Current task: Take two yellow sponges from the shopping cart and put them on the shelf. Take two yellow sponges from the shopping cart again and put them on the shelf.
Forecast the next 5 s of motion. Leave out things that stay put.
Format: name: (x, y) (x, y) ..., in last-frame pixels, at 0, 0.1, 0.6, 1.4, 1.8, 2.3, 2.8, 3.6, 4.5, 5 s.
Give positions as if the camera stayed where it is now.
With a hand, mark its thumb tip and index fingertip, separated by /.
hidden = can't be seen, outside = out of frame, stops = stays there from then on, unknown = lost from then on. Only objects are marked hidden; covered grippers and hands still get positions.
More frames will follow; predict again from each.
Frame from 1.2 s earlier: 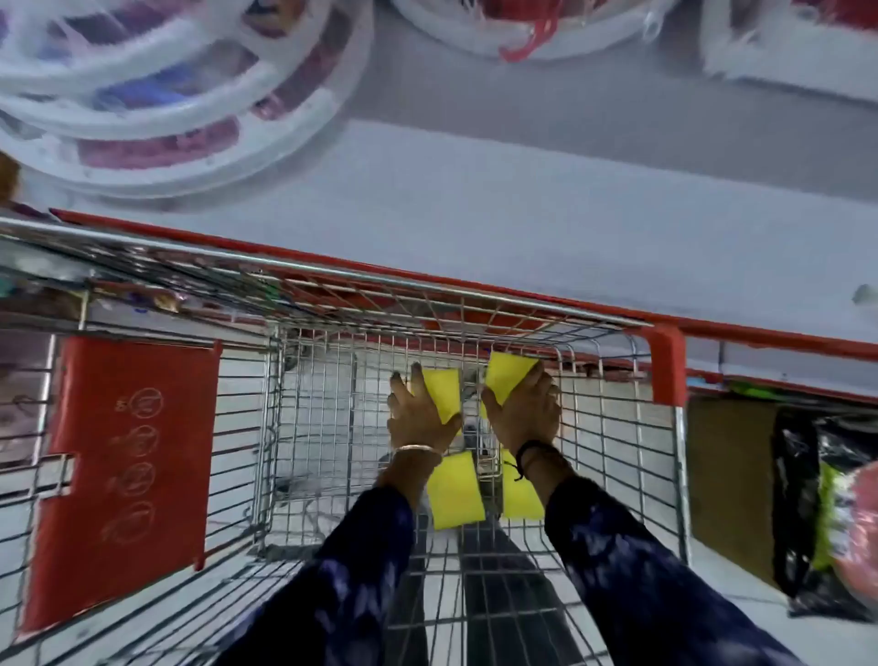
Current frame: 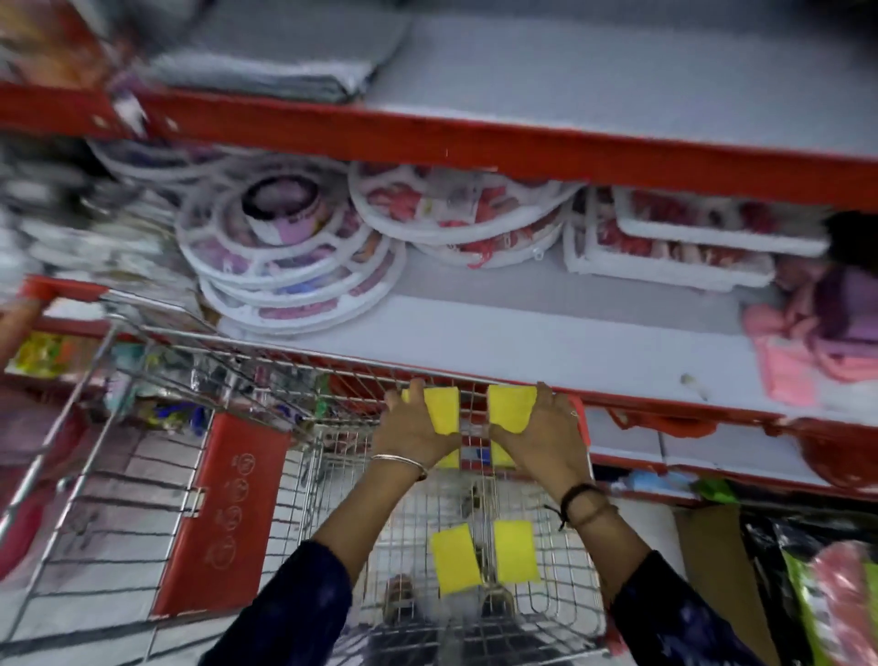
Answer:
yellow sponge: (438, 422) (440, 399) (455, 194) (472, 88) stops
yellow sponge: (512, 419) (518, 398) (585, 214) (554, 99) (559, 88) stops
yellow sponge: (456, 559) (456, 559) (456, 559) (456, 559) (456, 559) (456, 559) (456, 559) (451, 538) (508, 338) (650, 85)
yellow sponge: (516, 551) (516, 551) (516, 551) (516, 551) (516, 551) (516, 551) (516, 551) (504, 543) (605, 362) (771, 112)
left hand: (463, 439)/(419, 381) (468, 413)/(422, 355) (503, 200)/(431, 130) (506, 87)/(456, 55) (521, 32)/(505, 10) (479, 367)/(475, 344) (461, 535)/(432, 502) (470, 551)/(436, 515) (541, 340)/(478, 284) (713, 72)/(618, 6)
right hand: (487, 425)/(542, 381) (492, 402)/(550, 357) (542, 201)/(616, 153) (518, 75)/(589, 47) (545, 69)/(588, 30) (517, 371)/(534, 353) (496, 522)/(525, 497) (488, 537)/(517, 515) (569, 327)/(628, 298) (739, 52)/(811, 50)

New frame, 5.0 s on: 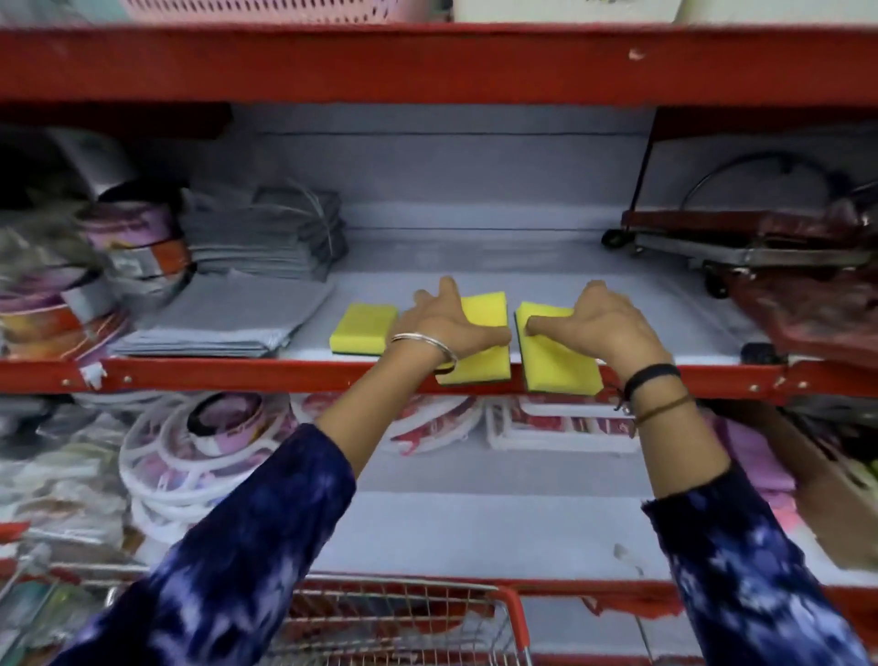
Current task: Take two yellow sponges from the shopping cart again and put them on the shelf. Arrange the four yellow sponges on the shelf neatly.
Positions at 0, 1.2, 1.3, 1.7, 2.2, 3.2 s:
yellow sponge: (364, 330) (364, 330) (364, 330) (364, 330) (364, 330) (392, 339)
yellow sponge: (432, 327) (432, 327) (432, 327) (432, 327) (432, 327) (447, 340)
yellow sponge: (475, 338) (501, 331) (505, 338) (511, 343) (505, 341) hidden
yellow sponge: (557, 350) (563, 333) (562, 337) stops
left hand: (509, 331)/(450, 288) (503, 330)/(499, 314) (506, 337)/(503, 320) (511, 351)/(508, 332) (494, 331)/(497, 319) (384, 341)/(390, 325)
right hand: (523, 318)/(578, 306) (566, 327)/(563, 311) (562, 333)/(562, 317) (561, 349)/(561, 329) (546, 336)/(556, 313) (449, 339)/(445, 325)

